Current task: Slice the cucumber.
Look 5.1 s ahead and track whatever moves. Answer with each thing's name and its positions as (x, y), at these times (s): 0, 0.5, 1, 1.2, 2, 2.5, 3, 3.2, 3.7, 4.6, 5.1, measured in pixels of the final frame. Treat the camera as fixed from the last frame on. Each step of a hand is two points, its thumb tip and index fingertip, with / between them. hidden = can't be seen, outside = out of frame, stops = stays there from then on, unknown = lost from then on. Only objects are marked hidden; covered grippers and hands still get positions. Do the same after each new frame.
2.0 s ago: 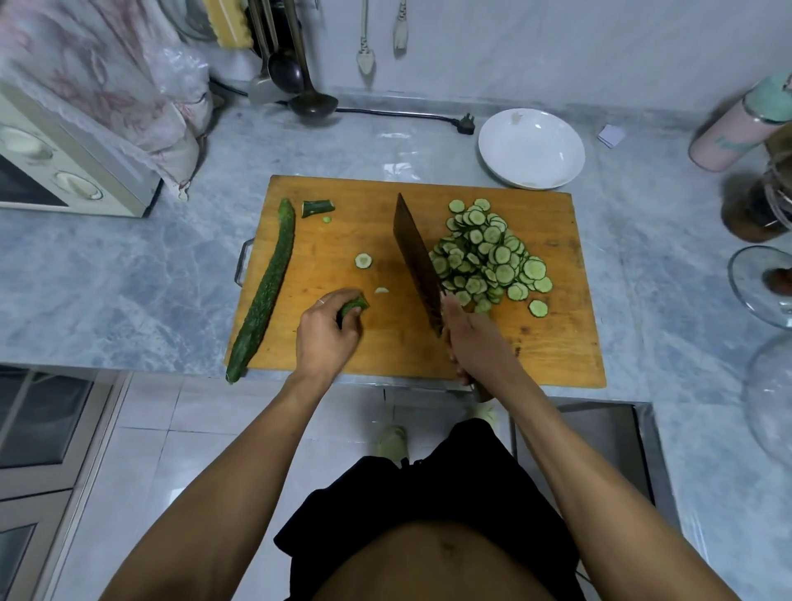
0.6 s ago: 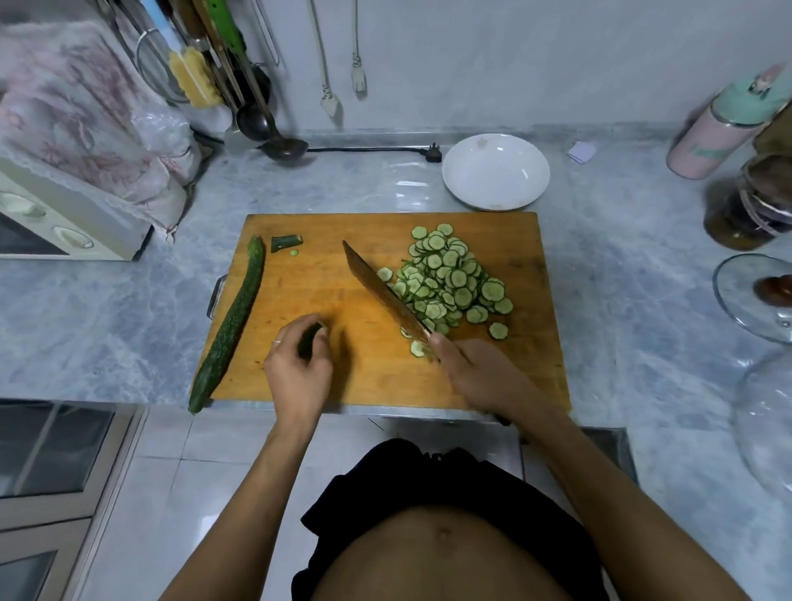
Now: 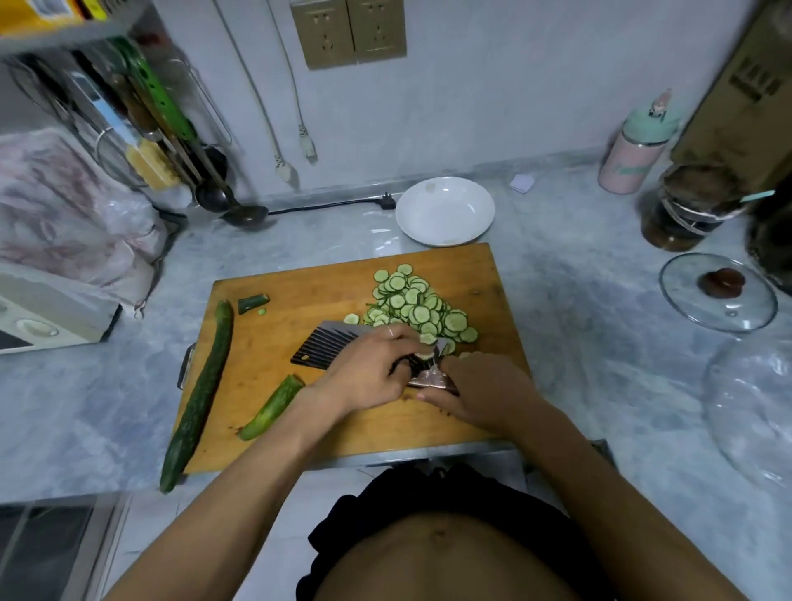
cleaver with dark patterned blade: (346, 346) (341, 348) (393, 357) (393, 353) (342, 350) (318, 344) (291, 350) (296, 348) (299, 349) (297, 338) (300, 350)
short cucumber piece: (272, 408) (272, 408) (272, 408) (272, 408) (288, 390) (311, 372) (305, 377) (302, 377) (298, 378) stops
left hand: (404, 363)/(426, 351) (398, 354)/(430, 352) (376, 343)/(407, 326) (345, 327)/(370, 305) (295, 392)/(297, 376) (319, 376)/(314, 365) (317, 374)/(320, 369) (316, 372)/(316, 365) stops
right hand: (414, 391)/(449, 382) (417, 387)/(451, 379) (414, 386)/(447, 381) (413, 387)/(456, 394) (380, 385)/(412, 421) (348, 370)/(375, 417) (330, 377)/(355, 426) (334, 376)/(357, 425) (335, 379)/(357, 427) (329, 362)/(354, 406) (336, 374)/(358, 425)

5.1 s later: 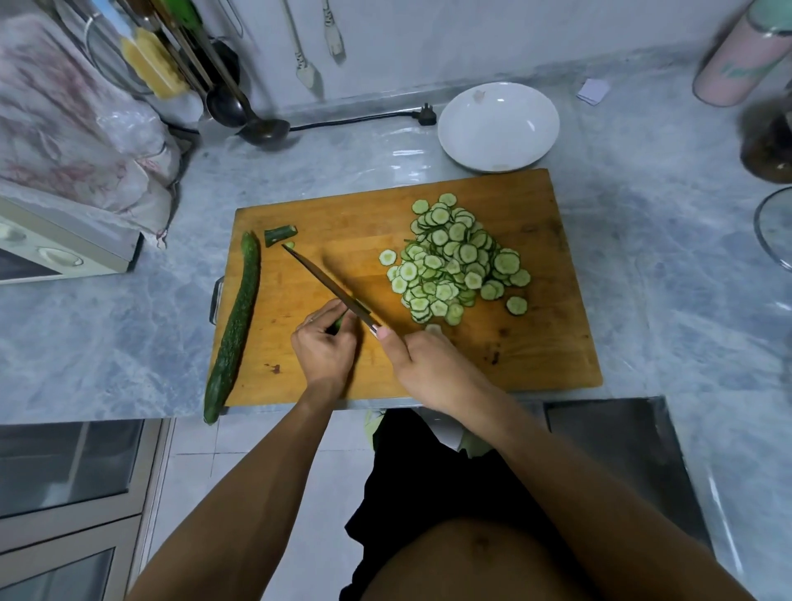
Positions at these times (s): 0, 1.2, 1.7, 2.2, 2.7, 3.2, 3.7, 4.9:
right hand: (379, 322)/(402, 374) (372, 323)/(394, 370) (372, 325)/(392, 373) (378, 343)/(406, 397) (374, 337)/(401, 386) (365, 325)/(388, 375) (381, 341)/(414, 392) (371, 332)/(394, 382)

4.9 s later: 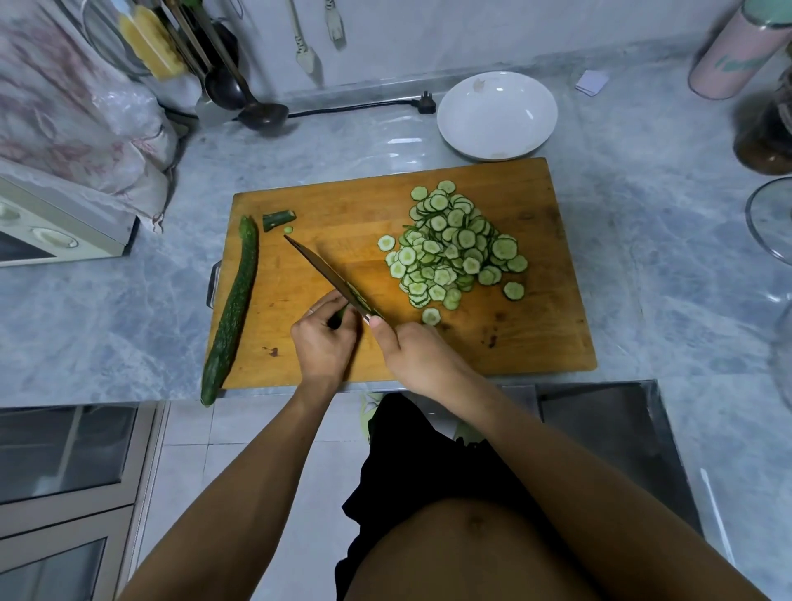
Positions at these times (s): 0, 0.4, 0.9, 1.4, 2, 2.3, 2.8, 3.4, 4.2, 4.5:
cleaver with dark patterned blade: (335, 280) (345, 296) (344, 299) (339, 290) (335, 283) (338, 291) (348, 300) (348, 296) (341, 288) (363, 278)
right hand: (370, 312)/(393, 362) (387, 327)/(418, 380) (390, 334)/(423, 384) (382, 323)/(414, 373) (376, 312)/(409, 361) (385, 322)/(418, 367) (395, 331)/(434, 377) (397, 321)/(436, 371) (381, 317)/(409, 369) (407, 304)/(433, 355)

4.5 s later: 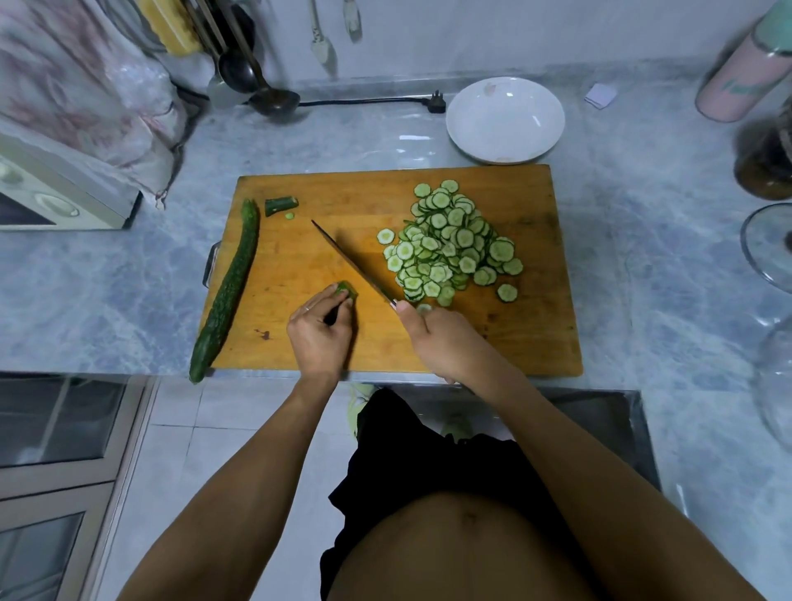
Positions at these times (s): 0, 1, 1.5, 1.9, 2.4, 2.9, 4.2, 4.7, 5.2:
cleaver with dark patterned blade: (359, 266) (337, 291) (337, 284) (333, 280) (343, 291) (348, 291) (335, 275) (392, 255) (430, 293)
short cucumber piece: (340, 295) (327, 311) (331, 307) (330, 302) (328, 310) (328, 302) (325, 303) (321, 299) (316, 294)
left hand: (347, 303)/(345, 293) (340, 297)/(343, 292) (342, 298)/(343, 291) (341, 299)/(344, 293) (342, 300)/(340, 291) (341, 294)/(341, 287) (338, 297)/(342, 286) (375, 265)/(356, 243) (442, 284)/(419, 262)
right hand: (400, 296)/(421, 348) (381, 325)/(419, 370) (382, 316)/(415, 363) (373, 312)/(404, 357) (391, 323)/(428, 362) (395, 325)/(433, 368) (374, 311)/(403, 358) (431, 304)/(468, 316) (456, 329)/(495, 322)

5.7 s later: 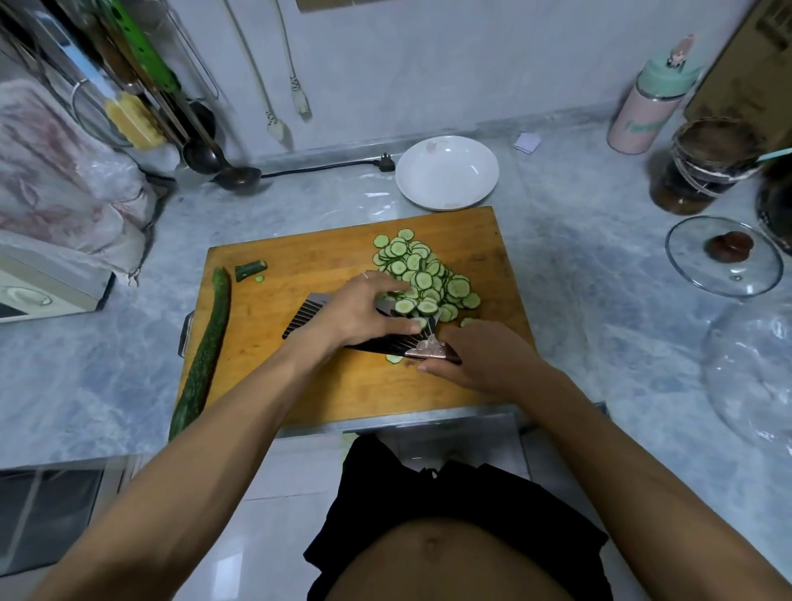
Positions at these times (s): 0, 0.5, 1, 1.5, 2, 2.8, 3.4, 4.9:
cleaver with dark patterned blade: (381, 340) (407, 327) (370, 306) (309, 314) (313, 322) (305, 334) stops
left hand: (420, 330)/(412, 290) (411, 295)/(407, 302) (308, 299)/(327, 282) (313, 347)/(309, 333) (323, 351)/(318, 338) (323, 355)/(326, 346) (321, 355)/(324, 343) (319, 361)/(325, 353)
right hand: (416, 363)/(452, 351) (432, 359)/(464, 347) (411, 346)/(448, 370) (352, 343)/(384, 380) (354, 349)/(381, 389) (353, 366)/(384, 401) (352, 355)/(379, 394) (346, 362)/(371, 405)

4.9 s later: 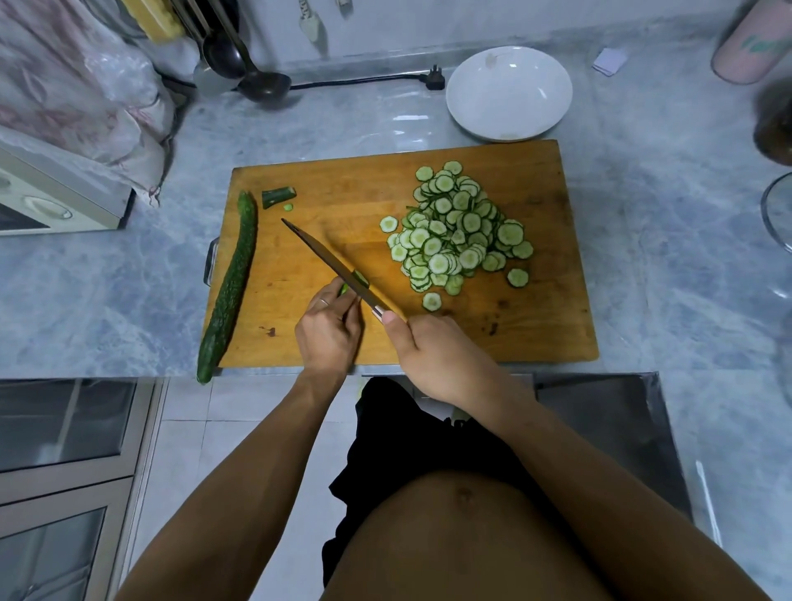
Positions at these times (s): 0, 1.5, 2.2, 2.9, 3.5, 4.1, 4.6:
cleaver with dark patterned blade: (339, 269) (337, 275) (336, 261) (339, 278) (334, 269) (350, 253) (339, 265)
right hand: (385, 308)/(409, 355) (383, 315)/(410, 363) (375, 295)/(394, 342) (387, 317)/(412, 363) (378, 306)/(400, 355) (390, 290)/(412, 346) (386, 308)/(411, 357)

